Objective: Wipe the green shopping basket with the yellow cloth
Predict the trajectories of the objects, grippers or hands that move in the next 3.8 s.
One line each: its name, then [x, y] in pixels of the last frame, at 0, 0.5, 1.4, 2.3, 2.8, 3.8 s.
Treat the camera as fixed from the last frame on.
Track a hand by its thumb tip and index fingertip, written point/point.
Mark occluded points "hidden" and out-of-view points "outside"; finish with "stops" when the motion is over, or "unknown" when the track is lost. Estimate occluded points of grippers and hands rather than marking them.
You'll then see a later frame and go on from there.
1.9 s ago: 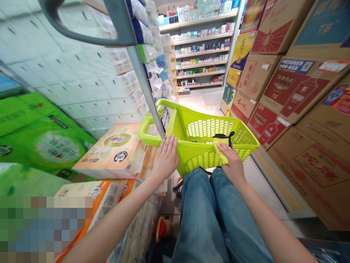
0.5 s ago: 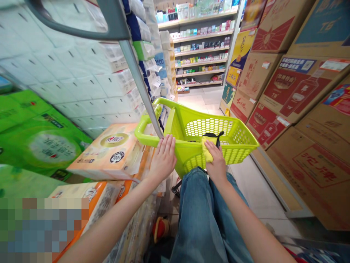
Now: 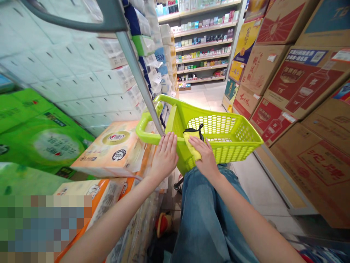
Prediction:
yellow cloth with black trim: [192, 143] [218, 146] [218, 147] [196, 145] [219, 144] [240, 141]
left hand: [175, 153]/[176, 136] [175, 153]/[176, 136] [175, 153]/[176, 136] [175, 153]/[177, 135] [177, 152]/[182, 135] [226, 150]/[230, 134]
right hand: [199, 158]/[187, 140] [219, 158]/[212, 141] [222, 161]/[212, 142] [203, 160]/[190, 140] [225, 160]/[214, 141] [247, 154]/[235, 138]

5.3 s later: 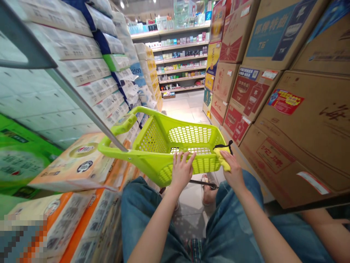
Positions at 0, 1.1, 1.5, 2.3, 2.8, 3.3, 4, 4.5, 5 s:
yellow cloth with black trim: [223, 156] [205, 176] [242, 178] [225, 178] [227, 177] [239, 179] [220, 179] [219, 177] [236, 179]
green wheeled shopping basket: [174, 147] [178, 157] [175, 156] stops
left hand: [190, 165]/[196, 154] [196, 182]/[201, 168] [197, 183]/[203, 168] [197, 187]/[199, 167] stops
right hand: [226, 167]/[219, 152] [208, 193]/[200, 169] [246, 194]/[239, 173] [230, 195]/[220, 174] [226, 192]/[221, 170] [242, 194]/[235, 175] [225, 195]/[215, 173] [220, 192]/[216, 170] [238, 194]/[232, 174]

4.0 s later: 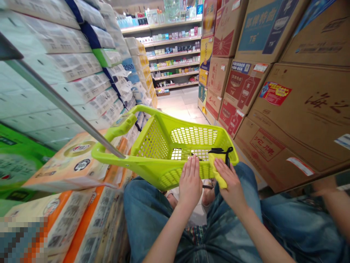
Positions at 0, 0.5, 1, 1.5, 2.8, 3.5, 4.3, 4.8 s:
yellow cloth with black trim: [218, 167] [217, 165] [233, 166] [204, 166] [223, 168] [203, 167] [206, 167] [233, 168]
right hand: [223, 182]/[213, 162] [218, 179]/[214, 159] [235, 180]/[229, 162] [209, 180]/[202, 161] [228, 182]/[219, 164] [207, 182]/[198, 161] [210, 182]/[203, 161] [235, 181]/[228, 164]

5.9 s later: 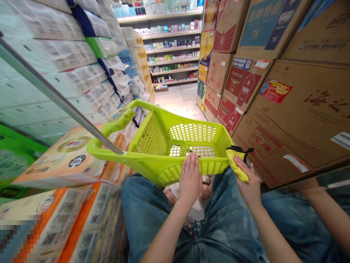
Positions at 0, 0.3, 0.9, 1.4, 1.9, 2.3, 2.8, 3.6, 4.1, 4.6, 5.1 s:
yellow cloth with black trim: [237, 163] [212, 162] [237, 163] [207, 165] [233, 161] [209, 164] [225, 161] [226, 162] [219, 163] [203, 163] [231, 162]
right hand: [236, 173]/[232, 159] [214, 175]/[207, 157] [235, 172]/[232, 158] [212, 179]/[203, 160] [231, 172]/[227, 156] [214, 177]/[204, 159] [225, 172]/[219, 155] [226, 174]/[219, 157] [222, 178]/[213, 160] [208, 177]/[199, 158] [232, 176]/[227, 156]

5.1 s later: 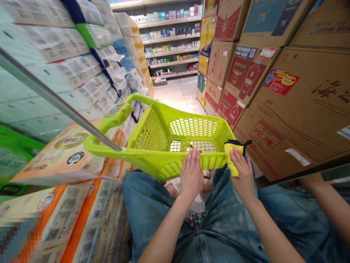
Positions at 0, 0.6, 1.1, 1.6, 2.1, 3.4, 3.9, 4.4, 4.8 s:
yellow cloth with black trim: [232, 156] [211, 158] [230, 155] [216, 157] [222, 156] [207, 158] [236, 156] [207, 160] [240, 159]
right hand: [234, 170]/[229, 151] [217, 172]/[205, 153] [230, 168]/[224, 149] [221, 171]/[211, 153] [221, 168]/[215, 150] [212, 174]/[201, 154] [234, 169]/[231, 152] [210, 175]/[201, 157] [238, 169]/[235, 155]

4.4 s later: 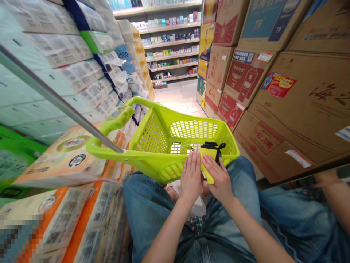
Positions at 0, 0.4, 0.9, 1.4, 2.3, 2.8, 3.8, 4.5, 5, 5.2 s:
yellow cloth with black trim: [207, 162] [240, 161] [205, 160] [238, 158] [235, 157] [206, 157] [206, 160] [224, 157] [218, 159] [231, 158]
right hand: [210, 177]/[201, 159] [238, 171]/[235, 157] [208, 177]/[199, 157] [235, 168]/[231, 155] [237, 170]/[229, 153] [209, 171]/[199, 151] [210, 175]/[200, 154] [224, 170]/[218, 150] [223, 173]/[213, 155] [234, 172]/[227, 154]

